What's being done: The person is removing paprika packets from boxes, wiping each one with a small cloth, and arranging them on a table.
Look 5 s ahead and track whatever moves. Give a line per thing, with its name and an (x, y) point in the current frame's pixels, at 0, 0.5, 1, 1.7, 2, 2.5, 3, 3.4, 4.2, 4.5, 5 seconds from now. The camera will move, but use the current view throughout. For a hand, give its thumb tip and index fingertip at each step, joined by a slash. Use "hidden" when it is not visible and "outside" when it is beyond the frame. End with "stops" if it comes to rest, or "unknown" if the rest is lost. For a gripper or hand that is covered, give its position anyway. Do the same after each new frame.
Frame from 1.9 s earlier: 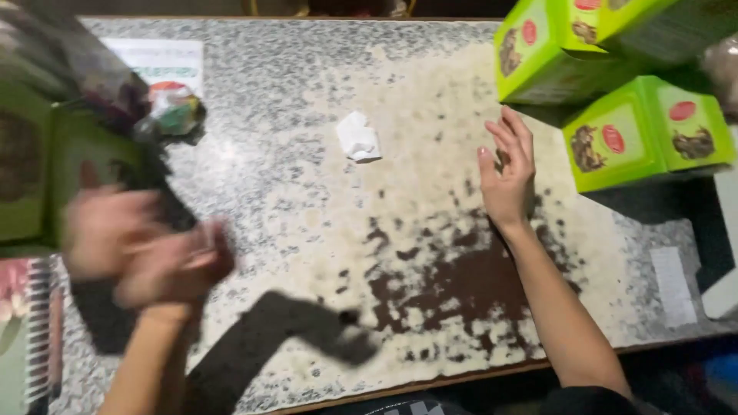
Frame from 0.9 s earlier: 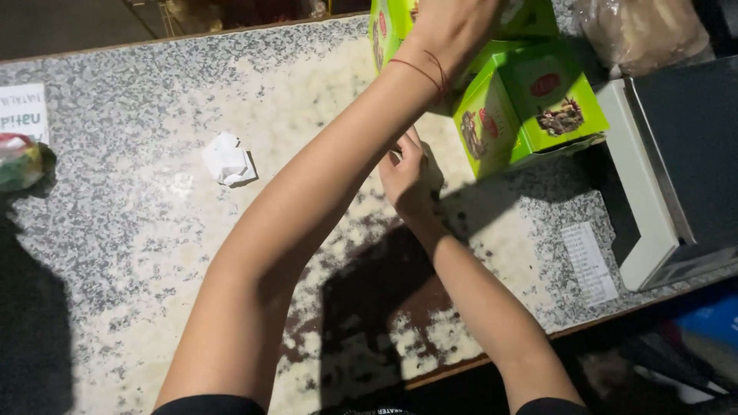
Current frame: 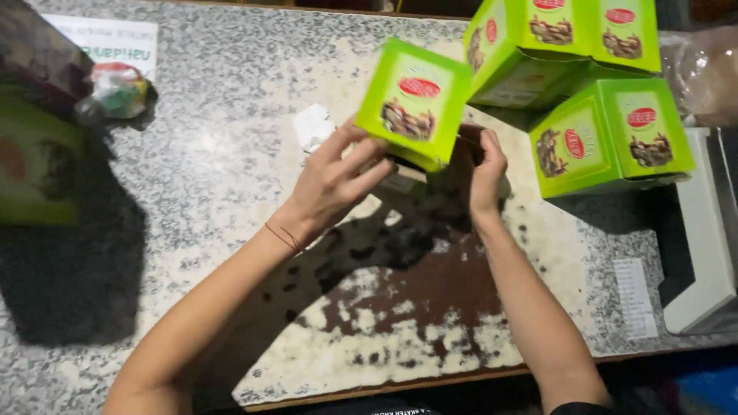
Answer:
green Especias Velez box: (413, 113) (412, 117) (396, 109) (403, 105) (406, 103) (403, 102) (403, 103) (388, 120) (428, 106) stops
small white cloth: (314, 127) (314, 127) (314, 127) (314, 127) (314, 127) (314, 127) (314, 127) (314, 127) (314, 127) (312, 122) (338, 134)
left hand: (388, 152)/(383, 163) (387, 178)/(378, 155) (389, 188)/(378, 148) (382, 184)/(373, 156) (381, 186)/(372, 161) (378, 183)/(373, 160) (383, 193)/(371, 161) (375, 191)/(382, 188) (383, 179)/(361, 129) (372, 162)/(344, 119) (374, 167)/(358, 136)
right hand: (462, 142)/(461, 127) (481, 90)/(484, 71) (388, 137)/(391, 74) (392, 173)/(386, 92) (415, 164)/(387, 103) (491, 28)/outside (423, 50)/outside (405, 82)/(390, 45) (464, 66)/(462, 40) (430, 151)/(436, 136) (426, 147)/(433, 148)

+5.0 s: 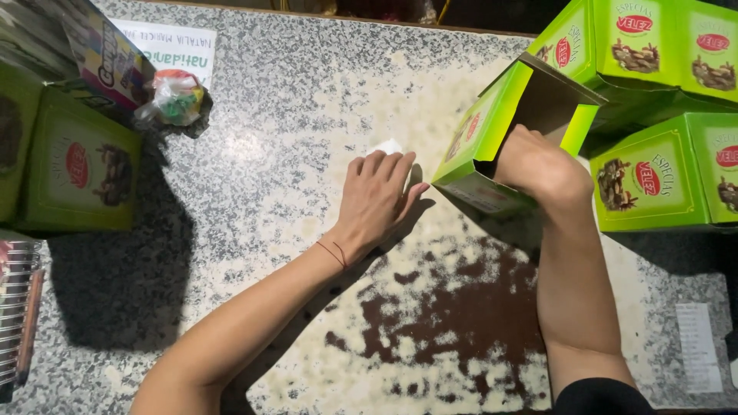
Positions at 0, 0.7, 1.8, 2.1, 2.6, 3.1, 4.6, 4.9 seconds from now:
small white cloth: (389, 150) (407, 258) (404, 242) stops
red paprika packet: hidden (539, 137) (350, 121) (350, 124) (368, 145) (333, 117) (322, 104) (322, 102)
left hand: (426, 187)/(411, 153) (438, 248)/(432, 230) (353, 124)/(346, 123) (332, 124)/(344, 131) (356, 116)/(325, 82) (311, 102)/(294, 92) (352, 155)/(334, 115) (350, 156)/(341, 117)
right hand: (485, 170)/(491, 171) (541, 111)/(550, 71) (378, 144)/(387, 105) (375, 146)/(384, 126) (403, 132)/(409, 111) (374, 148)/(394, 114) (355, 180)/(343, 152) (525, 110)/(522, 90)

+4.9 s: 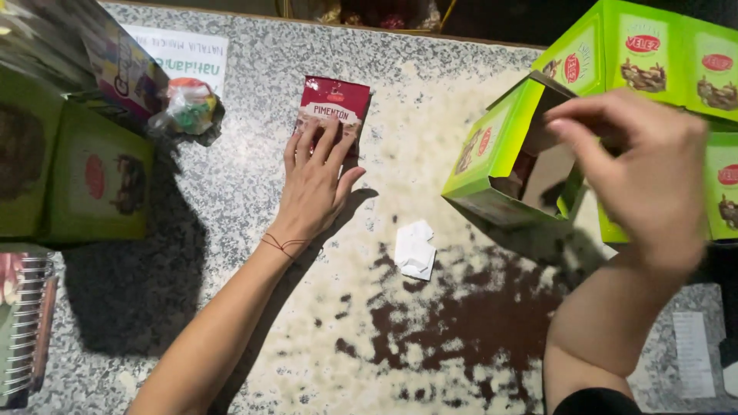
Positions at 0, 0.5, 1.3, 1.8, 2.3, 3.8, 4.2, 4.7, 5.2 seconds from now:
red paprika packet: hidden hidden hidden (544, 148) (384, 176) (381, 126) (376, 135) stops
left hand: (360, 170)/(352, 132) (359, 170)/(347, 128) (360, 170)/(345, 139) (360, 172)/(344, 140) (344, 181)/(367, 181) (355, 170)/(354, 147) (323, 145)/(328, 134) (283, 132)/(312, 159) (284, 134)/(313, 161)
right hand: (538, 137)/(535, 118) (505, 185)/(496, 168) (508, 172)/(491, 153) (560, 135)/(564, 105) (413, 152)/(415, 142) (371, 156)/(368, 136) (375, 157)/(369, 133) (516, 160)/(511, 143) (512, 136)/(480, 118)

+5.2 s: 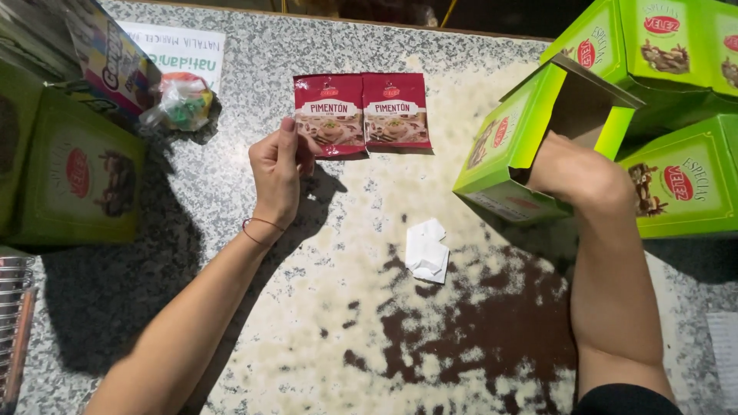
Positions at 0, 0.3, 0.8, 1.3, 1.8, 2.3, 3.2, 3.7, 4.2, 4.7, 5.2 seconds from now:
red paprika packet: hidden hidden hidden (562, 61) (363, 131) (345, 136) (318, 126) (326, 113) (327, 113) (335, 130) (331, 130)
left hand: (289, 124)/(320, 155) (288, 120)/(321, 152) (292, 127)/(322, 158) (326, 144)/(344, 158) (356, 166)/(353, 181) (322, 131)/(320, 106) (283, 135)/(295, 108) (339, 143)/(324, 116) (363, 168)/(342, 119) (378, 179)/(350, 139) (369, 171)/(353, 145)
right hand: (528, 128)/(494, 109) (538, 121)/(529, 98) (563, 142)/(551, 128) (588, 105)/(579, 67) (357, 197)/(340, 189) (364, 176)/(369, 161) (350, 186)/(353, 141) (347, 190)/(350, 140) (519, 109)/(528, 91) (530, 175)/(510, 155) (522, 167)/(501, 140)

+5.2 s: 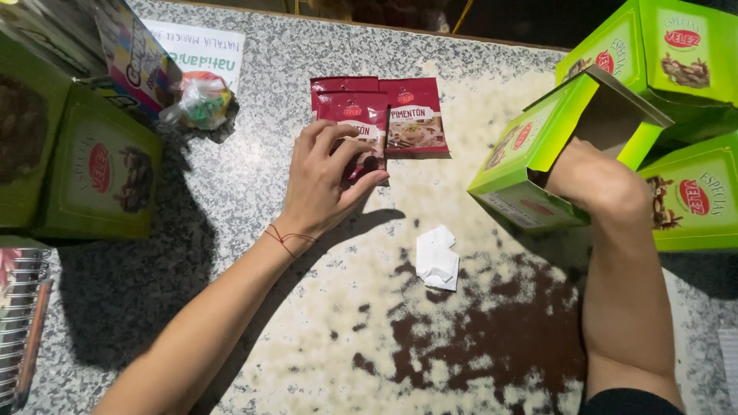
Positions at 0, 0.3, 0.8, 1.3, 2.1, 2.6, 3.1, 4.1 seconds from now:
green Especias Velez box: (556, 152) (567, 158) (566, 166) stops
red paprika packet: hidden hidden (635, 120) (394, 143) (399, 150) (394, 159) (419, 134) (412, 134)
left hand: (386, 176)/(369, 148) (384, 177)/(368, 151) (396, 198)/(375, 140) (378, 182)/(383, 145) (383, 168)/(359, 122) (365, 153)/(364, 174) (372, 155)/(367, 133) (354, 169)/(369, 140)
right hand: (535, 176)/(515, 148) (542, 157)/(540, 152) (627, 144)/(645, 112) (386, 194)/(388, 167) (407, 167)/(414, 152) (414, 159)/(434, 139) (444, 143)/(445, 118) (390, 169)/(413, 131)

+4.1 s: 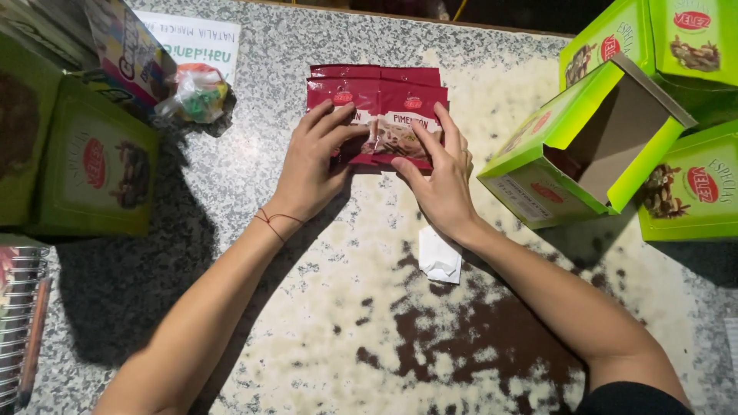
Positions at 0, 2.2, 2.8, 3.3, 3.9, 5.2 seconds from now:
green Especias Velez box: (579, 145) (579, 145) (579, 145) (520, 114) (533, 111) (533, 111)
small white cloth: (439, 255) (439, 255) (439, 255) (439, 255) (431, 255) (357, 145)
red paprika packet: (343, 119) (307, 127) stops
pair of red paprika packets: hidden (661, 117) (372, 127) (350, 124) (344, 128) (324, 123)
left hand: (352, 162)/(367, 132) (376, 179)/(355, 192) (347, 146)/(359, 119) (340, 135)/(350, 113) (343, 129)/(350, 122) (321, 111)/(352, 108)
right hand: (389, 160)/(412, 122) (711, 164)/(697, 125) (532, 215)/(599, 153) (495, 190)/(497, 189) (433, 235)/(439, 205) (370, 165)/(345, 139)

